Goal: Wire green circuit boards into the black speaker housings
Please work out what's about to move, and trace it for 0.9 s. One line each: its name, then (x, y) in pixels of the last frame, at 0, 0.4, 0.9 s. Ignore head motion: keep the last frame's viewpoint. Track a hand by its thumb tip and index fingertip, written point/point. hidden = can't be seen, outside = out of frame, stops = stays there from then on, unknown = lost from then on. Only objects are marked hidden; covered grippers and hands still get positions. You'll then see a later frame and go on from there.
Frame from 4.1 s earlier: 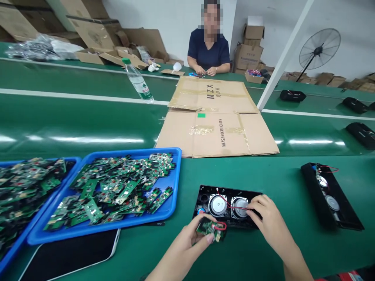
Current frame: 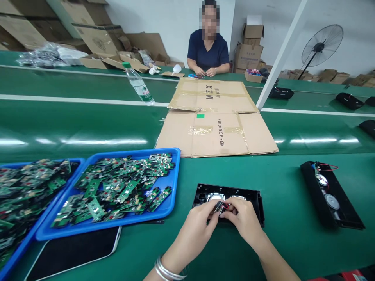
left hand: (218, 212)/(229, 207) (218, 211)/(228, 201) (220, 209)/(219, 196)
right hand: (222, 212)/(220, 209) (221, 209)/(221, 210) (253, 203)/(251, 191)

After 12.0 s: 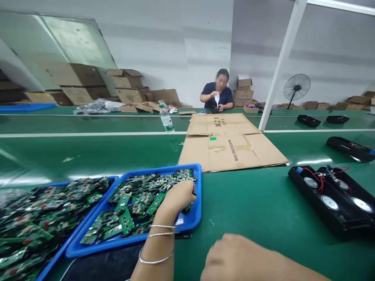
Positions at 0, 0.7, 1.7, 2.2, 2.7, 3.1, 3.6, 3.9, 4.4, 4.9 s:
green circuit board: hidden (252, 176) (249, 180) (243, 186) (236, 190) (236, 187) (235, 191) (235, 190) (236, 189) (238, 190)
left hand: (194, 196)/(195, 196) (232, 182)/(231, 184) (232, 191)/(231, 185) (228, 181)/(229, 183) (236, 190)/(233, 187) (234, 188)/(231, 185) (233, 187)/(230, 184) (233, 187)/(230, 184) (232, 184)/(231, 184) (238, 189)/(238, 190)
right hand: outside (249, 179)/(245, 184) (246, 183)/(244, 185) (241, 189)/(237, 185) (243, 194)/(239, 185) (242, 191)/(241, 183) (239, 197)/(239, 195) (240, 195)/(240, 191) (239, 191)/(240, 191) (246, 182)/(243, 193)

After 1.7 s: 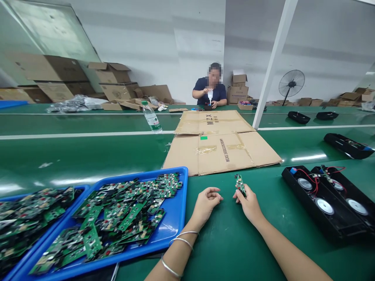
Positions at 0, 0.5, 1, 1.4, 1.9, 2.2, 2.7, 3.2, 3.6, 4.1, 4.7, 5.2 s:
green circuit board: (240, 185) (234, 192) (226, 197) (226, 193) (224, 198) (225, 197) (225, 196) (228, 197) (228, 196) (231, 196) (212, 182) (206, 182)
left hand: (221, 198)/(220, 191) (216, 188)/(218, 189) (225, 197)/(222, 194) (223, 195)/(220, 192) (222, 194)/(219, 191) (222, 194)/(219, 191) (220, 191)/(220, 190) (227, 197)/(227, 197) (223, 192)/(223, 194) (229, 199)/(227, 201) (214, 186)/(210, 188) (210, 184)/(208, 186)
right hand: (236, 189)/(235, 190) (231, 196)/(227, 191) (233, 201)/(230, 190) (232, 197)/(231, 188) (229, 204)/(229, 203) (230, 203)/(231, 198) (229, 199)/(230, 198) (236, 189)/(233, 200) (233, 191)/(232, 195) (237, 188)/(234, 193) (239, 187)/(234, 191) (225, 159)/(225, 157)

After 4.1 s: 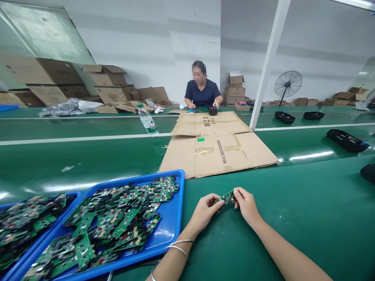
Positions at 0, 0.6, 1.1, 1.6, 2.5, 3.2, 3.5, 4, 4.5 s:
green circuit board: (228, 198) (209, 185) (203, 185) (201, 186) (235, 210) (182, 261) (183, 270) (182, 280) outside
black speaker housing: (213, 111) (213, 111) (213, 111) (215, 136) (251, 249) stops
left hand: (226, 202)/(224, 204) (211, 189)/(207, 191) (207, 187)/(205, 188) (203, 187)/(207, 189) (230, 213)/(226, 215) (176, 275)/(186, 260) outside/(186, 267) outside/(190, 274) outside/(201, 280)
right hand: (234, 190)/(231, 195) (236, 189)/(231, 193) (222, 160)/(222, 158) (223, 152)/(224, 149) outside/(183, 261) (229, 240)/(225, 237) (241, 240)/(239, 241) (213, 243)/(206, 235) outside

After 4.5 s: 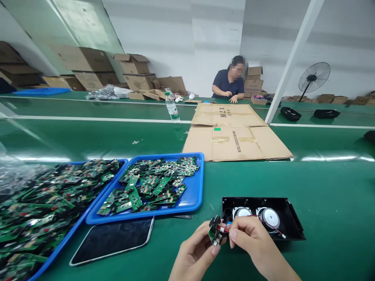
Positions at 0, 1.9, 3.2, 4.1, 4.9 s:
green circuit board: (216, 230) hidden (243, 212) (246, 216) (246, 221)
right hand: (228, 230)/(233, 250) (271, 220)/(272, 227) (258, 204)/(255, 205) (253, 217)/(252, 224) (255, 212)/(251, 207)

